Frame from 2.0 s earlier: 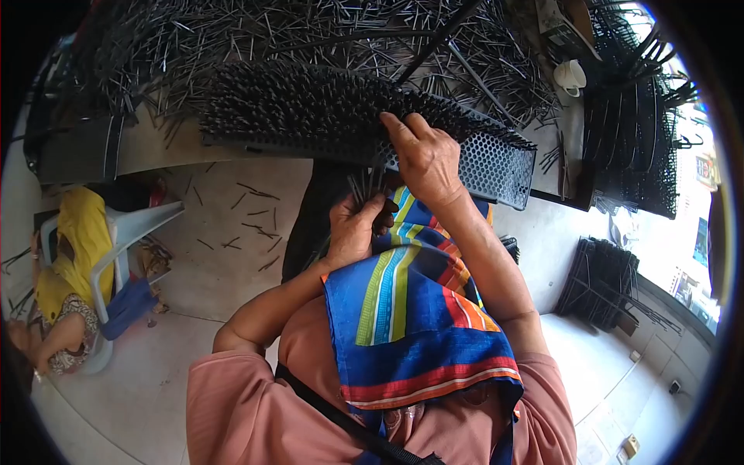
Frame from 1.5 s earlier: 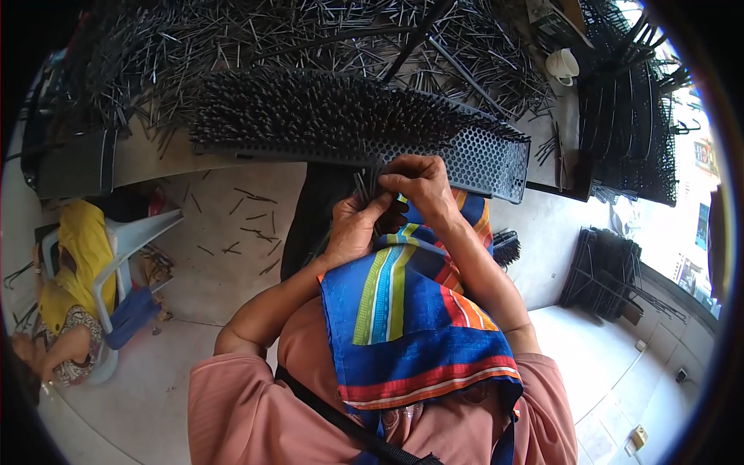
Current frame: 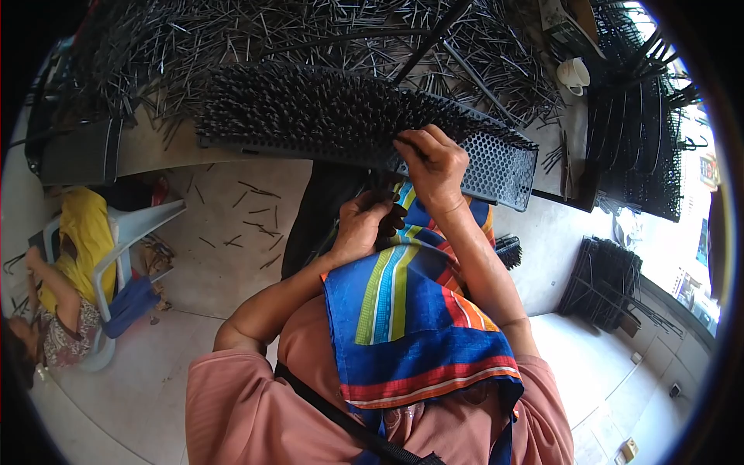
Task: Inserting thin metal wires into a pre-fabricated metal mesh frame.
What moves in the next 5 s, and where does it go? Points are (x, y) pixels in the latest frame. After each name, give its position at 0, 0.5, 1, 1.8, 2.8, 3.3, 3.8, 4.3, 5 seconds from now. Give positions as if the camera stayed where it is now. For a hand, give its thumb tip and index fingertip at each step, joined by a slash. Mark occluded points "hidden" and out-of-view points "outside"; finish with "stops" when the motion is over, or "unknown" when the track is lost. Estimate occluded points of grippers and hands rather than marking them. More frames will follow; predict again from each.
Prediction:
bundle of thin black wires: (379, 191) (387, 190) (378, 191) (406, 196) (397, 194) (400, 196) (409, 195) (409, 199) (403, 192)
left hand: (388, 200)/(395, 198) (392, 199)/(398, 195) (379, 194)/(385, 193) (415, 209)/(421, 211) (400, 203)/(407, 200) (402, 197)/(409, 196) (409, 197)/(417, 196) (416, 205)/(425, 204) (407, 201)/(415, 193)
right hand: (404, 142)/(407, 134) (409, 143)/(412, 136) (408, 161)/(415, 153) (421, 191)/(421, 186) (453, 159)/(452, 149) (461, 165)/(469, 156) (458, 160)/(463, 154) (427, 177)/(427, 178) (424, 152)/(427, 143)

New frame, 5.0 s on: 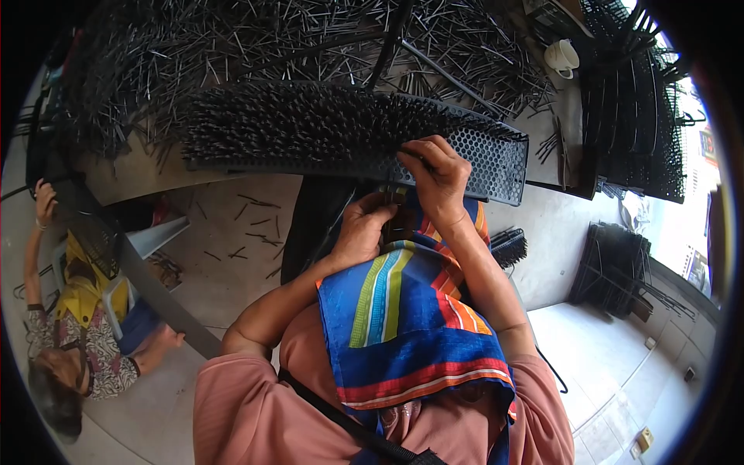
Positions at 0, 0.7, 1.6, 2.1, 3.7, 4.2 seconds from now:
bundle of thin black wires: (389, 198) (403, 203) hidden hidden hidden hidden
left hand: (394, 206)/(402, 198) (408, 215)/(421, 214) (400, 207)/(406, 202) (325, 88)/(326, 68) (428, 54)/(433, 11) (365, 56)/(384, 21)
right hand: (406, 156)/(407, 147) (401, 184)/(404, 183) (419, 160)/(422, 155) (420, 179)/(424, 176) (438, 61)/(439, 65) (479, 102)/(473, 99)

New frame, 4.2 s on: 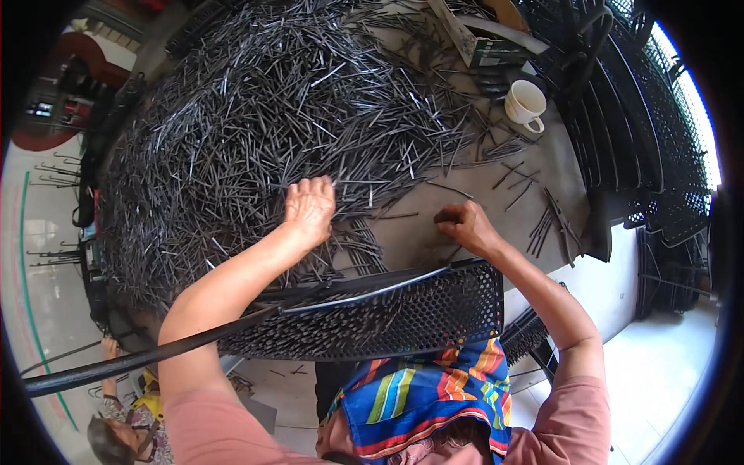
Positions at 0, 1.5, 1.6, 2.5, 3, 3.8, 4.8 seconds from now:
thick bundle of thin black wires: hidden (296, 128) (286, 132) (294, 123) (291, 123) (333, 133) (322, 147)
left hand: (322, 222)/(323, 177) (291, 129)/(290, 126) (291, 127)/(292, 124) (314, 134)/(292, 116) (307, 127)/(273, 109) (360, 152)/(348, 130) (331, 135)/(327, 128)
right hand: (443, 226)/(439, 220) (314, 187)/(322, 161) (317, 181)/(320, 164) (340, 123)/(313, 128) (337, 132)/(308, 146) (359, 126)/(334, 120) (338, 119)/(330, 131)

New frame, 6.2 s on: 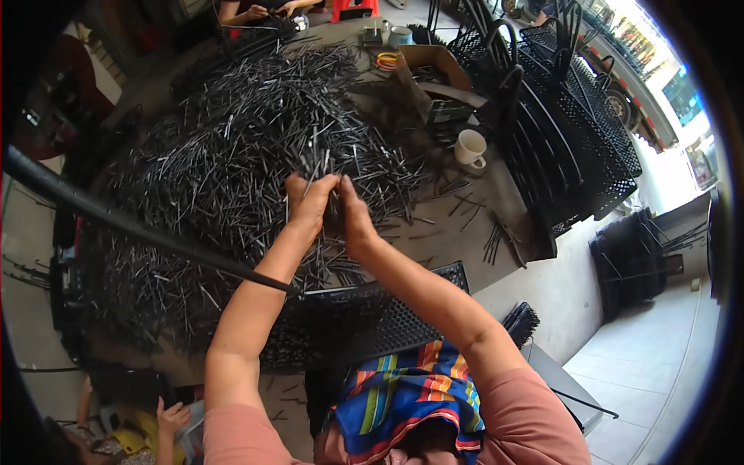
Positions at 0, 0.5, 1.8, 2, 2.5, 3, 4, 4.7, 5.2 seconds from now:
thick bundle of thin black wires: (323, 177) (341, 179) (373, 359) (368, 361) (368, 362) (367, 364) (356, 370) (344, 373) (330, 378)
left hand: (333, 176)/(324, 174) (333, 191)/(332, 179) (397, 372)/(394, 359) (392, 376)/(390, 356) (390, 374)/(389, 357) (388, 377)/(389, 364) (378, 380)/(374, 370) (368, 383)/(365, 370) (350, 386)/(344, 375)
right hand: (342, 180)/(324, 189) (352, 199)/(358, 194) (392, 346)/(380, 342) (388, 354)/(383, 348) (392, 361)/(394, 363) (390, 360)/(395, 360) (381, 330)/(380, 325) (368, 363)/(372, 366) (338, 350)/(334, 347)

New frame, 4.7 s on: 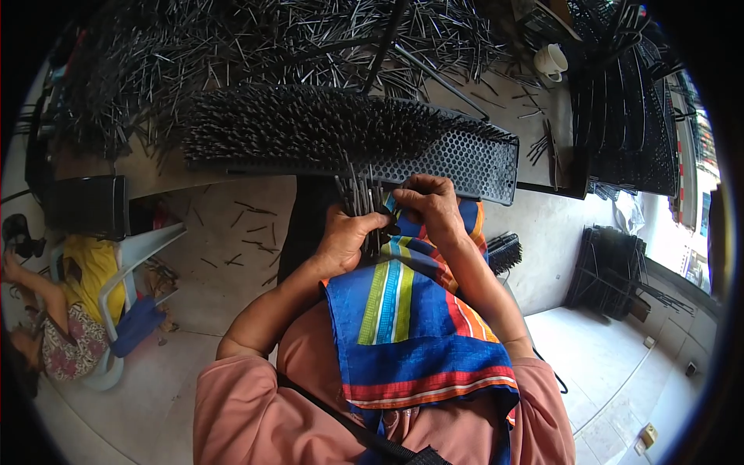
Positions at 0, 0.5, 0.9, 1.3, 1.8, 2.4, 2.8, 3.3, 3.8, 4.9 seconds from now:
thick bundle of thin black wires: (360, 198) (339, 201) (337, 202) (340, 201) (340, 199) (337, 201) (343, 199) (348, 214) (352, 205) (352, 205)
left hand: (387, 219)/(388, 202) (361, 217)/(356, 203) (361, 219)/(361, 202) (363, 219)/(361, 203) (363, 215)/(360, 198) (363, 211)/(358, 197) (368, 215)/(369, 199) (369, 238)/(368, 229) (370, 226)/(372, 215) (376, 225)/(378, 211)
right hand: (396, 193)/(400, 199) (373, 159)/(374, 150) (377, 166)/(379, 156) (371, 157)/(370, 149) (372, 156)/(370, 147) (376, 157)/(376, 149) (365, 195)/(367, 195) (400, 154)/(402, 149) (390, 150)/(392, 144) (411, 158)/(415, 153)

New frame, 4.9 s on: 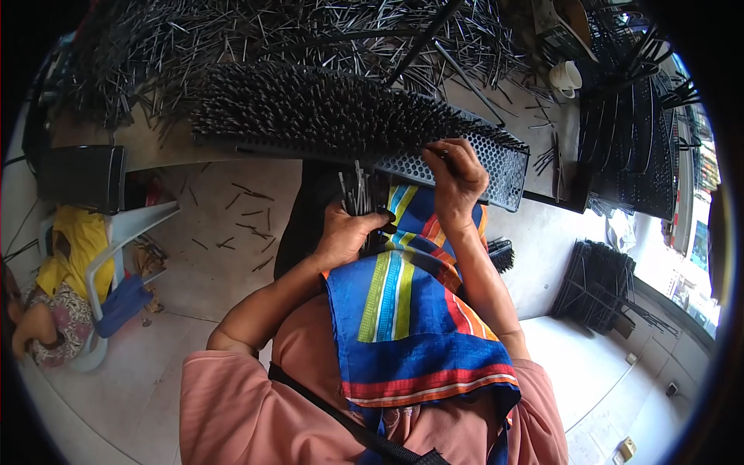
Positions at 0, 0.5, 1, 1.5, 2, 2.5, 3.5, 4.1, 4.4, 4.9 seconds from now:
thick bundle of thin black wires: (362, 196) (366, 193) (361, 193) (365, 193) (369, 195) (368, 195) (350, 192) (335, 195) (345, 197) (346, 194)
left hand: (385, 218)/(387, 204) (387, 210)/(389, 198) (389, 210)/(390, 192) (393, 211)/(395, 198) (386, 210)/(386, 209) (392, 210)/(395, 203) (378, 201)/(378, 183) (366, 203)/(367, 189) (367, 211)/(368, 199) (369, 208)/(370, 198)
right hand: (427, 154)/(432, 150) (415, 156)/(417, 148) (413, 162)/(407, 141) (416, 183)/(416, 183) (440, 167)/(445, 161) (430, 164)/(433, 156) (392, 179)/(395, 183) (389, 188)/(388, 187) (407, 154)/(408, 147) (397, 156)/(397, 145)

